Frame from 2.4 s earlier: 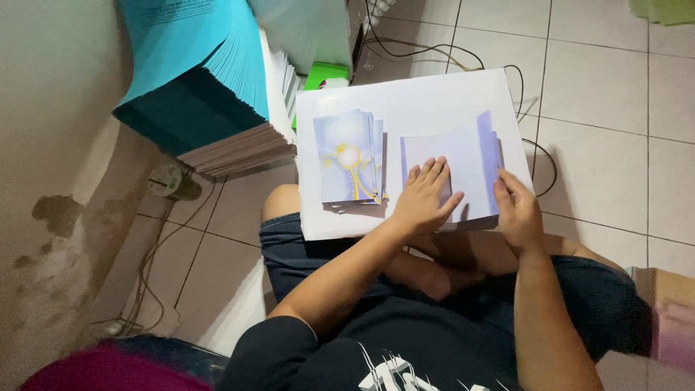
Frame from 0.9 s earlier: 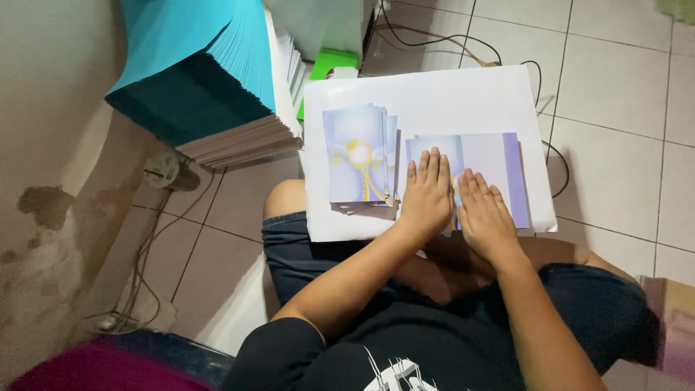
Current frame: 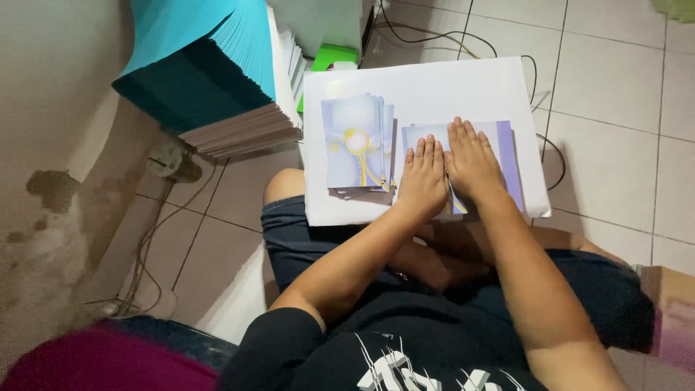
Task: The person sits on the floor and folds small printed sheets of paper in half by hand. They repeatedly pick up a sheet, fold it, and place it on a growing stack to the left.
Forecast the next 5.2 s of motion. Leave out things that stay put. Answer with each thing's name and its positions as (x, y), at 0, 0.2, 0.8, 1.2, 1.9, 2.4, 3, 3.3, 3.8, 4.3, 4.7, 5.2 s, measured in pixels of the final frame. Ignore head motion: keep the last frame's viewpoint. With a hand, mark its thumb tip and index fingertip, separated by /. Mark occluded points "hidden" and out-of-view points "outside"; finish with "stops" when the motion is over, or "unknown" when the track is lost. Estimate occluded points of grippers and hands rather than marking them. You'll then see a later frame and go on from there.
lavender printed sheet with gold design: (432, 168) (434, 166) (351, 134) (351, 141) (351, 141) (351, 141) (351, 141) (351, 141) (351, 141) (351, 141) (351, 141) hidden
lavender printed sheet with gold design: (494, 157) (494, 157) (494, 157) (494, 157) (473, 163) (466, 165) (435, 165) (433, 163) (433, 165) (433, 166) (431, 181) (355, 133)
left hand: (443, 172)/(438, 143) (450, 175)/(442, 146) (368, 170)/(376, 143) (453, 182)/(452, 154) (468, 174)/(462, 166) (465, 168)/(464, 173) (455, 171)/(464, 136) (449, 176)/(441, 146) (448, 178)/(441, 147) (447, 178)/(440, 147) (447, 234)/(459, 189) (388, 175)/(381, 143)
right hand: (445, 153)/(450, 126) (472, 173)/(487, 150) (482, 178)/(494, 153) (481, 177)/(493, 152) (501, 183)/(487, 159) (512, 187)/(537, 148) (458, 196)/(459, 164) (454, 176)/(456, 147) (460, 196)/(460, 166) (458, 181)/(468, 154) (474, 186)/(485, 161) (475, 184)/(487, 159)

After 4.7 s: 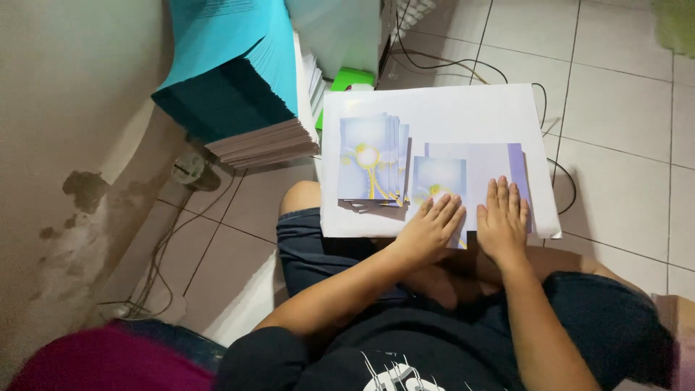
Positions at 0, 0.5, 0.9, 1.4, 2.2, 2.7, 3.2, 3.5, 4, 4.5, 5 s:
lavender printed sheet with gold design: (439, 199) (368, 150) (364, 155) stops
lavender printed sheet with gold design: (478, 177) (478, 177) (478, 177) (497, 180) (467, 184) (475, 185) (468, 179) (453, 181) (431, 172) (431, 176) (413, 183)
left hand: (453, 251)/(465, 207) (398, 191)/(393, 160) (450, 187)/(449, 167) (474, 212)/(471, 182) (465, 182)/(470, 180) (459, 197)/(468, 189) (470, 198)/(465, 191) (447, 181)/(440, 151) (454, 192)/(448, 164) (452, 194)/(447, 166) (444, 213)/(460, 189)
right hand: (480, 206)/(492, 183) (481, 204)/(493, 181) (480, 205)/(492, 182) (521, 205)/(536, 191) (499, 216)/(473, 189) (511, 211)/(508, 183) (479, 208)/(479, 181) (468, 217)/(466, 188) (459, 190)/(459, 162) (479, 213)/(481, 186) (481, 211)/(482, 185)

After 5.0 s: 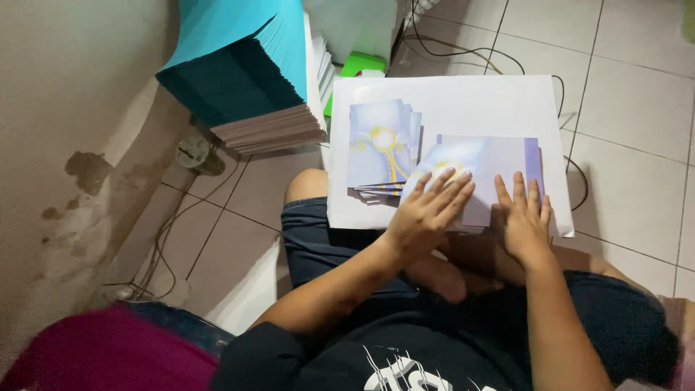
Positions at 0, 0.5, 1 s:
lavender printed sheet with gold design: (443, 178) (385, 143) (376, 140)
left hand: (458, 208)/(477, 184) (392, 162)/(386, 137) (340, 141)/(328, 139)
right hand: (494, 207)/(497, 179) (483, 178)/(486, 177) (385, 142)/(407, 149)

